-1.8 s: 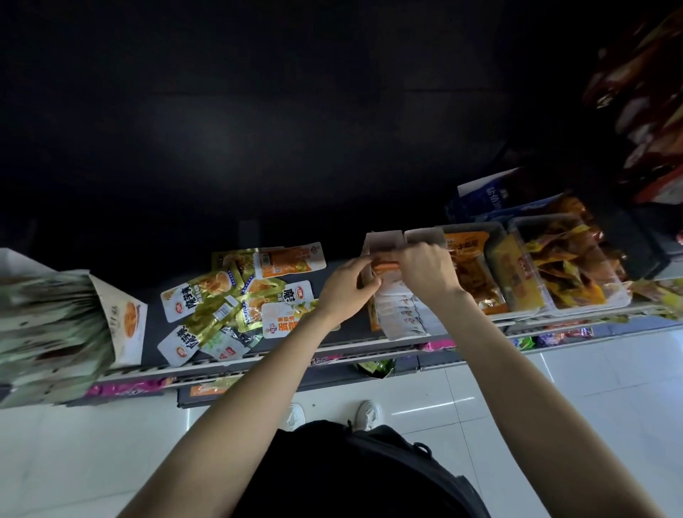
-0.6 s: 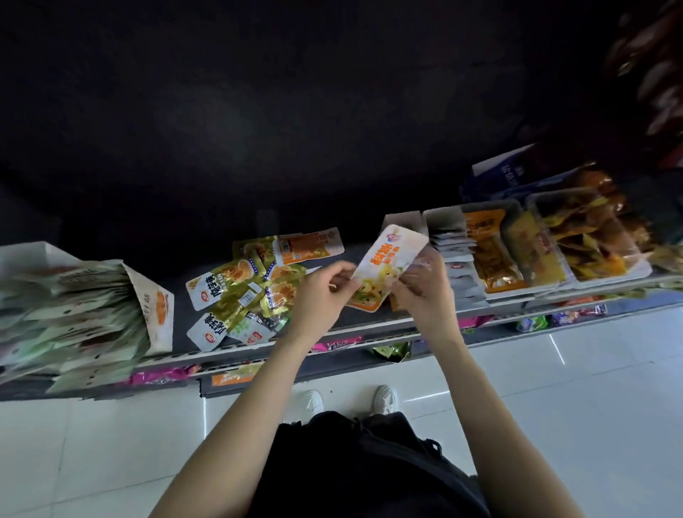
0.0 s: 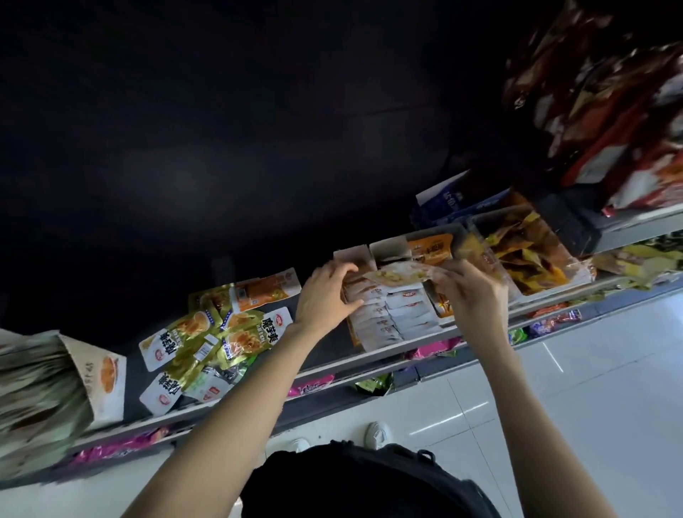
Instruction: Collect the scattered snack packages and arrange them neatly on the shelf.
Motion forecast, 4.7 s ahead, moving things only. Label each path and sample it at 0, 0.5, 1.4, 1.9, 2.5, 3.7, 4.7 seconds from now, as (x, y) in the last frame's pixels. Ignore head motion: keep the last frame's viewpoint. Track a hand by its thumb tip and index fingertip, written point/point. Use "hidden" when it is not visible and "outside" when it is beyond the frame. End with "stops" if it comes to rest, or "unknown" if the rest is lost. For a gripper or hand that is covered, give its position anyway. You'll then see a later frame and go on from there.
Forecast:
white and orange snack packet: (401, 274) (360, 258) hidden hidden hidden hidden hidden
gold and white snack packet: (256, 336) (256, 336) (254, 334) (249, 351) (365, 281) (390, 247) (393, 236)
gold and white snack packet: (243, 323) (243, 323) (243, 323) (243, 323) (243, 323) (243, 323) (268, 328)
left hand: (362, 296)/(354, 268) (348, 253)/(344, 245) (251, 347)/(243, 327) (230, 357)/(214, 322) (311, 299)/(312, 270) (371, 280)/(369, 248) (257, 344)/(247, 308)
right hand: (438, 270)/(436, 270) (378, 303)/(370, 293) (294, 340)/(279, 322) (269, 344)/(271, 326) (391, 282)/(393, 297) (411, 244)/(394, 235) (273, 328)/(275, 322)

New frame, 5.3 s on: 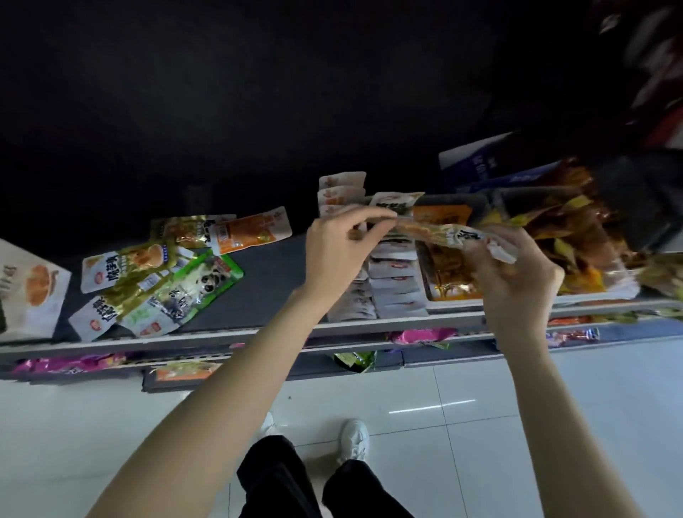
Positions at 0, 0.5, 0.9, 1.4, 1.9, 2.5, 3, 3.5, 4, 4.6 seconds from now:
gold and white snack packet: (454, 236) (403, 216) (387, 207) (389, 202) hidden hidden hidden hidden hidden hidden
green panda snack packet: (184, 294) (184, 294) (184, 294) (184, 294) (208, 292) (237, 284) (123, 312) outside outside outside
left hand: (390, 220)/(391, 211) (381, 222)/(383, 213) (366, 214)/(371, 207) (341, 221)/(341, 214) (184, 309)/(160, 283) (190, 294)/(160, 274) outside outside outside outside
right hand: (472, 236)/(475, 231) (432, 219)/(422, 209) (416, 226)/(407, 210) (392, 224)/(385, 216) (206, 289)/(191, 270) (235, 288)/(238, 272) (4, 315)/outside outside outside outside

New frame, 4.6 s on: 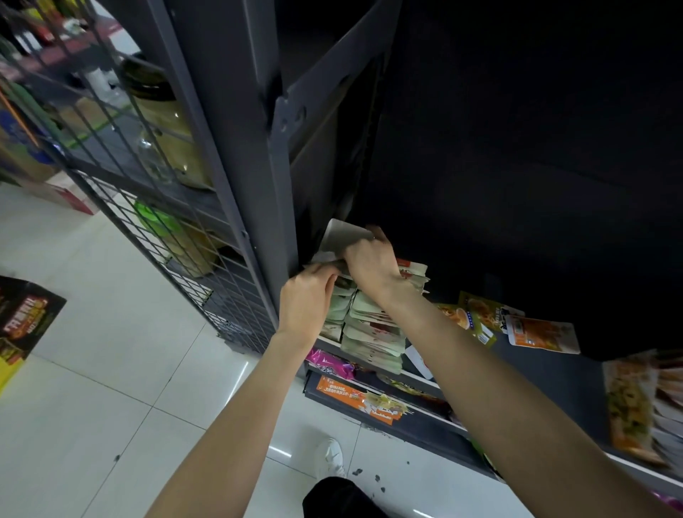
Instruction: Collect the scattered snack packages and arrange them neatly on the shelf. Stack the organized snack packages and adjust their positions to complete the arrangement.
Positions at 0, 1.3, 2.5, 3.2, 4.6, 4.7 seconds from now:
gold and white snack packet: (419, 361) (448, 344) outside outside hidden hidden
left hand: (332, 277)/(336, 275) (451, 369)/(434, 335) (673, 447)/(668, 441) outside (470, 382)/(453, 348) (468, 378)/(452, 345)
right hand: (356, 250)/(350, 259) (481, 374)/(465, 357) outside outside (517, 385)/(502, 358) (494, 378)/(484, 346)

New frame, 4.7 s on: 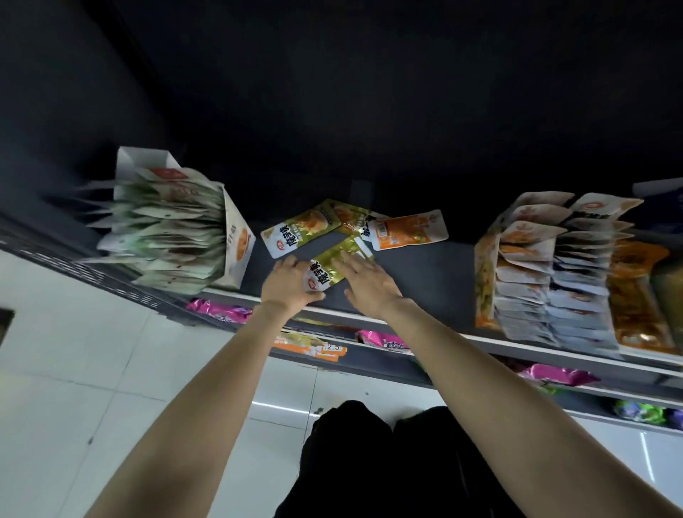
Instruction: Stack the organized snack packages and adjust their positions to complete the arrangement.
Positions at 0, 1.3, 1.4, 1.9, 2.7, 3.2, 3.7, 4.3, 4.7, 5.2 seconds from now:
gold and white snack packet: (335, 264) (678, 293) outside (593, 235) hidden hidden hidden hidden hidden hidden
gold and white snack packet: (300, 230) (300, 230) (300, 230) (300, 230) (300, 230) (300, 230) (315, 244) (310, 252) (313, 294) (362, 319)
white and orange snack packet: (408, 230) (408, 230) (408, 230) (408, 230) (408, 230) (408, 230) (408, 230) (401, 251) (416, 255) (416, 255)
left hand: (324, 291)/(309, 262) (539, 264)/(543, 244) (551, 266)/(549, 241) (567, 271)/(563, 260) (585, 267)/(573, 258) (310, 276)/(304, 259) (301, 268)/(298, 255) (287, 258)/(279, 258) (301, 261)/(300, 255) (323, 323)/(323, 310)
right hand: (347, 285)/(336, 254) outside outside (637, 270)/(621, 256) (627, 255)/(617, 241) (383, 269)/(375, 250) (344, 271)/(354, 245) (354, 254)/(355, 235) (307, 260)/(315, 245) (410, 301)/(409, 301)

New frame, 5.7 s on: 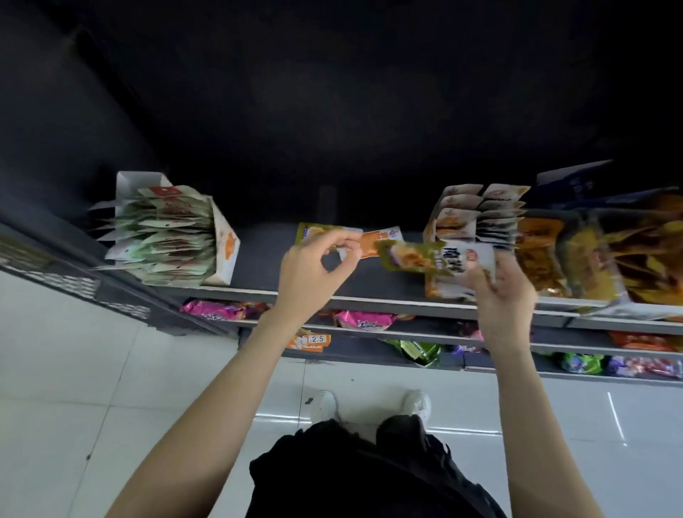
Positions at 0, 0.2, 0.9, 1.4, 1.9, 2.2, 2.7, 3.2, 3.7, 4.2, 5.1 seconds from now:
gold and white snack packet: (438, 258) (566, 236) (497, 222) hidden hidden hidden hidden hidden hidden hidden hidden
white and orange snack packet: (372, 242) (372, 242) (372, 242) (372, 242) (369, 260) (368, 263) (483, 221) (470, 215) (448, 230) hidden hidden
gold and white snack packet: (318, 233) (318, 233) (318, 233) (318, 233) (318, 233) (318, 233) (318, 233) (318, 233) (318, 233) (318, 233) (340, 260)
left hand: (358, 249)/(360, 236) (444, 239)/(445, 226) (489, 258)/(494, 245) (374, 255)/(369, 245) (359, 277)/(354, 245) (358, 259)/(359, 252) (439, 215)/(443, 211) (445, 237)/(431, 212) (444, 245)/(431, 217) (335, 250)/(334, 246) (321, 264)/(318, 259)
right hand: (469, 257)/(469, 260) (609, 244)/(604, 248) (517, 241)/(512, 239) (431, 258)/(416, 245) (377, 278)/(375, 252) (392, 283)/(389, 276) (520, 222)/(522, 243) (509, 223)/(485, 208) (471, 259)/(466, 261) (380, 243)/(372, 236) (350, 262)/(371, 243)

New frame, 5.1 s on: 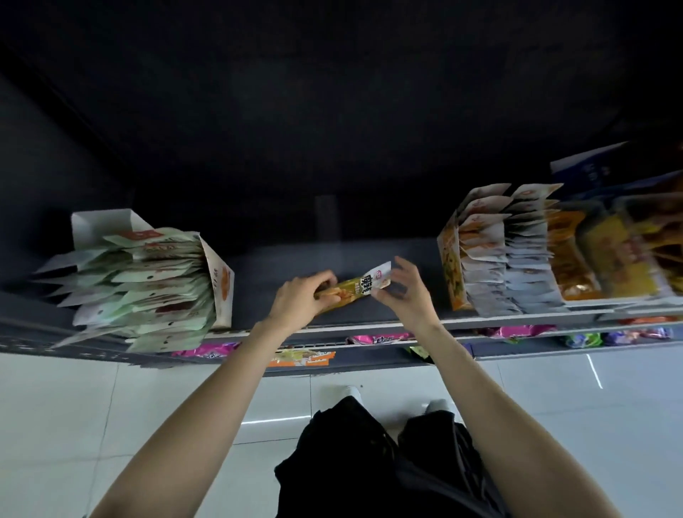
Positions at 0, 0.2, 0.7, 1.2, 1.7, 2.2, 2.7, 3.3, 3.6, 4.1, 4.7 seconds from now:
gold and white snack packet: (357, 286) (402, 292) (611, 250) (531, 245) hidden hidden hidden hidden hidden hidden hidden
orange snack display box: (477, 256) (477, 256) (477, 256) (477, 256) (467, 263) (460, 260) (476, 257) stops
white snack display box: (531, 254) (531, 254) (531, 254) (531, 254) (531, 254) (531, 254) (525, 254) (508, 257) stops
left hand: (339, 295)/(333, 288) (385, 298)/(383, 288) (468, 260)/(449, 239) (469, 266)/(458, 253) (449, 262)/(445, 256) (447, 263)/(440, 242) (507, 244)/(490, 228) (477, 246)/(473, 236) (511, 256)/(507, 237) (504, 251)/(510, 239) (519, 274)/(515, 258)
right hand: (372, 290)/(391, 263) (431, 295)/(436, 298) (663, 251)/(651, 256) (560, 265)/(549, 256) (557, 259)/(546, 253) (552, 256)/(564, 233) (544, 244)/(553, 211) (518, 224)/(543, 166) (519, 218)/(522, 176) (525, 256)/(521, 194) (520, 243)/(522, 193)

